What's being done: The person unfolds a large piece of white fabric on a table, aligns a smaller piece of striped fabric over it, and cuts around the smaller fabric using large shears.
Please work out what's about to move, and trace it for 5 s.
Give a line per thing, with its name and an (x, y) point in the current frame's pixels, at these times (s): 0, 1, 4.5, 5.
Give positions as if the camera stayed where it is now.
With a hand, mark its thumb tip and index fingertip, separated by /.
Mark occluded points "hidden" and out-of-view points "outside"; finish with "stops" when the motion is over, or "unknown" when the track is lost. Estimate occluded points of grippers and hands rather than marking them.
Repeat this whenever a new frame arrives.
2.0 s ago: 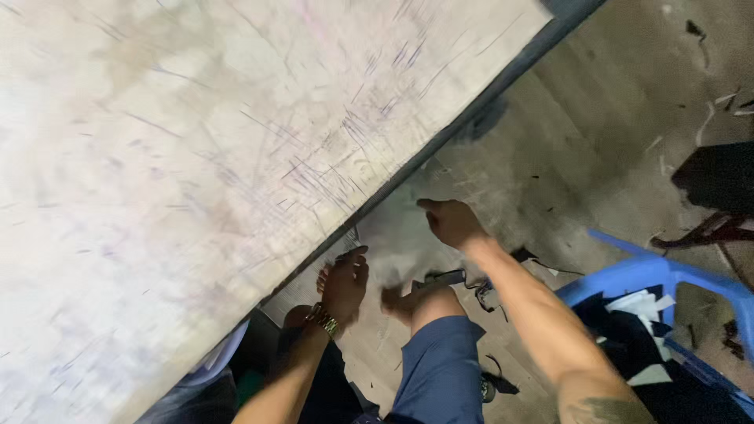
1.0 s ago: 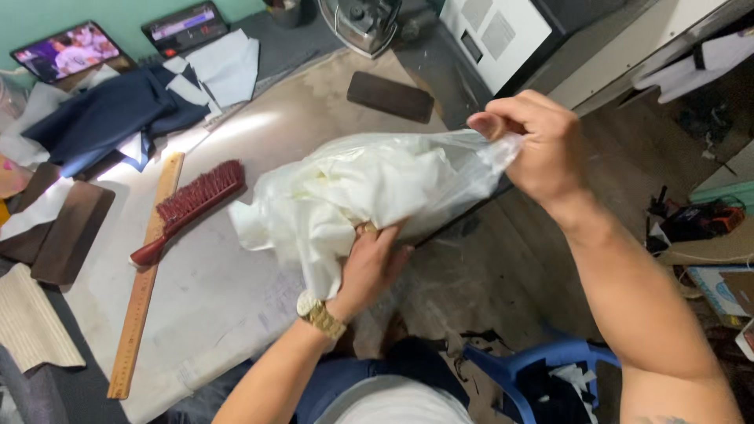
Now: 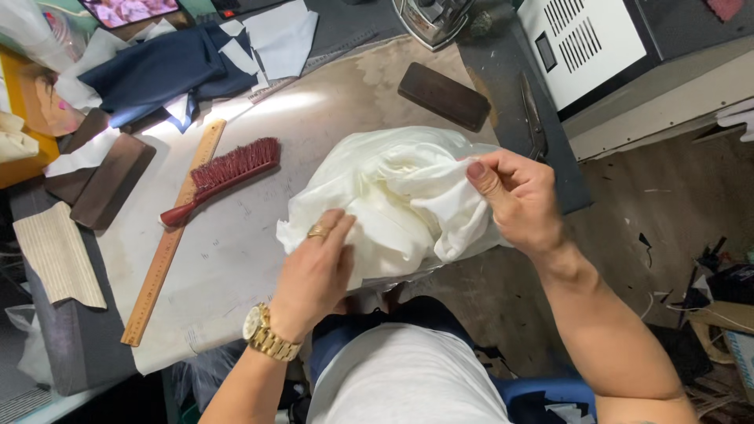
translucent plastic bag: (389, 206) (383, 172) (346, 224) (346, 224)
large white fabric: (395, 206) (339, 150) hidden (212, 156)
left hand: (348, 248)/(357, 221) (282, 139)/(283, 125) unknown
right hand: (465, 164)/(459, 175) (389, 194)/(403, 143) unknown

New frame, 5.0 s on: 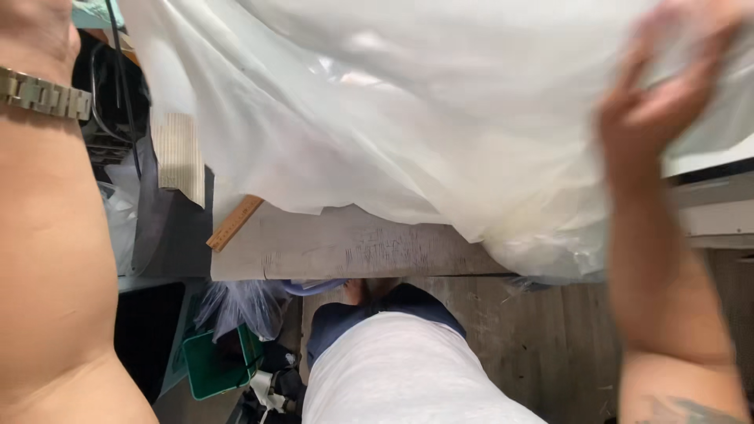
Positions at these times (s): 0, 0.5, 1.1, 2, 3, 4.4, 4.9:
large white fabric: (401, 106) (400, 150) (385, 146) (375, 133) (410, 108) (368, 190) (380, 145)
right hand: (511, 98)/(550, 70) (407, 194)/(407, 192) (433, 177)/(429, 178) (473, 133)/(470, 147) (625, 134)/(624, 133) (461, 142)/(475, 132) (510, 190)/(509, 192)

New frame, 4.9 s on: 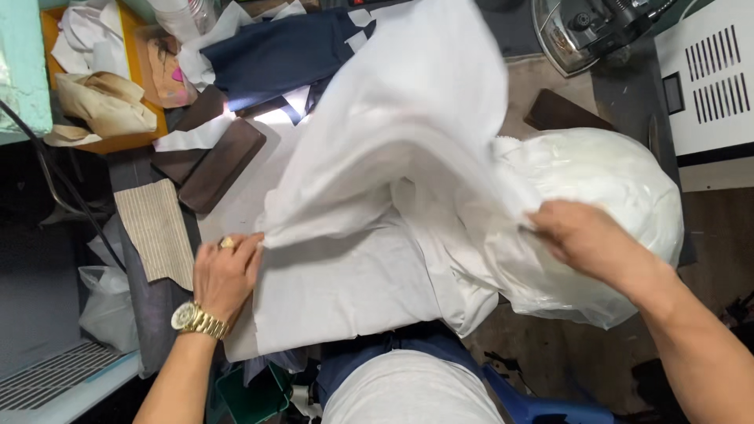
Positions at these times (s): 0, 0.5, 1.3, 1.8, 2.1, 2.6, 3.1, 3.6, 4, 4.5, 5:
large white fabric: (383, 200) (374, 251) (367, 247) (362, 250) (362, 258) (357, 270) (384, 258) (382, 253) (378, 233) (338, 154) (350, 178)
red hand brush: (339, 174) (339, 174) (339, 174) (339, 174) (339, 174) (339, 174) (339, 174) (346, 148) (400, 115) stops
left hand: (258, 245)/(254, 229) (321, 276)/(309, 286) (313, 294)/(296, 299) (265, 341)/(254, 352) (280, 337)/(291, 348) (269, 349)/(274, 358) (315, 345)/(321, 348) (294, 249)/(286, 258) (252, 230)/(252, 238) (24, 104)/(41, 89) (238, 275)/(236, 265)
right hand: (540, 234)/(538, 234) (430, 266)/(427, 257) (444, 270)/(444, 254) (420, 340)/(420, 321) (427, 346)/(425, 342) (422, 294)/(427, 279) (454, 241)/(462, 232) (342, 168)/(324, 143) (378, 268)/(373, 258) (513, 127)/(496, 114) (502, 173)/(491, 170)

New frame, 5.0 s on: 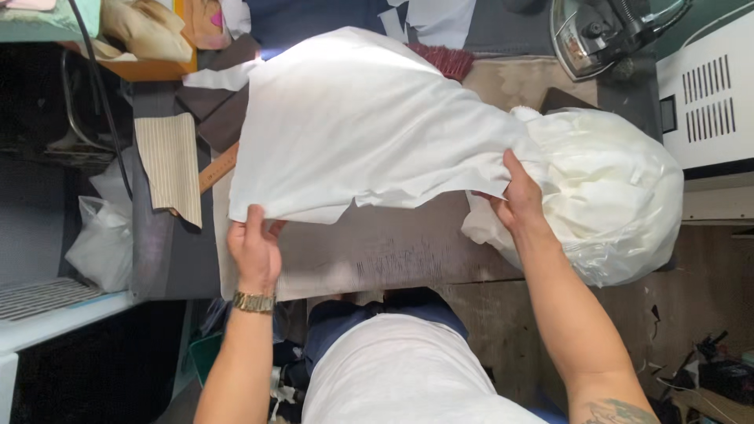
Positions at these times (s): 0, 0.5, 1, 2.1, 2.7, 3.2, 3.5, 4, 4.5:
large white fabric: (371, 130) (367, 163) (369, 169) (365, 173) (376, 175) (378, 174) (375, 175) (379, 177) (372, 176)
left hand: (253, 201)/(252, 192) (266, 268)/(261, 264) (250, 280)/(246, 282) (332, 275)/(327, 269) (389, 223)/(393, 225) (327, 237)/(326, 235) (308, 250)/(297, 258) (309, 274)/(302, 275) (252, 178)/(255, 172)
right hand: (512, 148)/(500, 149) (489, 193)/(473, 213) (439, 238)/(471, 237) (411, 251)/(415, 239) (585, 257)/(591, 241) (428, 259)/(428, 253) (411, 278)/(418, 265) (430, 242)/(431, 237) (434, 170)/(431, 161)

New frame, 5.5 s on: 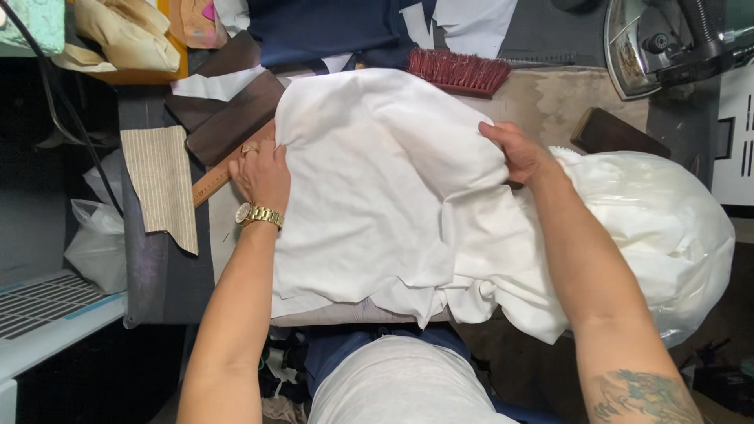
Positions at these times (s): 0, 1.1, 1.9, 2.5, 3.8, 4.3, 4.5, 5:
left hand: (284, 147)/(273, 149) (279, 272)/(269, 270) (268, 278)/(255, 277) (329, 280)/(317, 279) (300, 292)/(298, 289) (325, 232)/(329, 219) (329, 216)/(326, 199) (296, 195)/(294, 175)
right hand: (479, 127)/(468, 131) (457, 272)/(465, 259) (438, 288)/(432, 280) (431, 289)/(429, 280) (456, 276)/(451, 271) (413, 258)/(403, 253) (414, 259)/(406, 253) (394, 224)/(391, 219)

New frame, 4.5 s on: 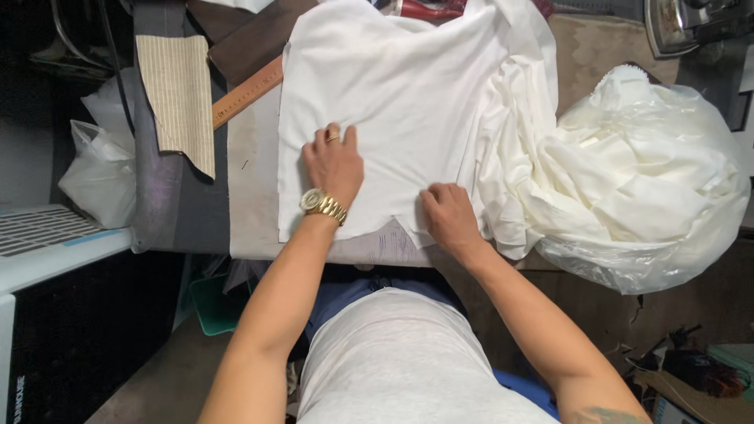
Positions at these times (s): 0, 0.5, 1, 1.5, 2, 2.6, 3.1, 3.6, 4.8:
large white fabric: (406, 130) (413, 135) (401, 138) (406, 135) (403, 131) (404, 134) (400, 135) (398, 133) (406, 150)
left hand: (350, 154)/(349, 136) (318, 129)/(318, 108) (295, 79)/(283, 83) (293, 67)/(284, 67) (297, 209)/(291, 194) (323, 107)/(316, 84) (348, 139)/(341, 113) (336, 134)/(328, 109) (341, 135)/(333, 122)
right hand: (432, 206)/(426, 198) (417, 167)/(415, 160) (459, 89)/(464, 57) (485, 70)/(488, 47) (434, 202)/(431, 190) (389, 151)/(394, 132) (364, 128)/(362, 109) (361, 127)/(364, 105) (335, 79)/(329, 57)

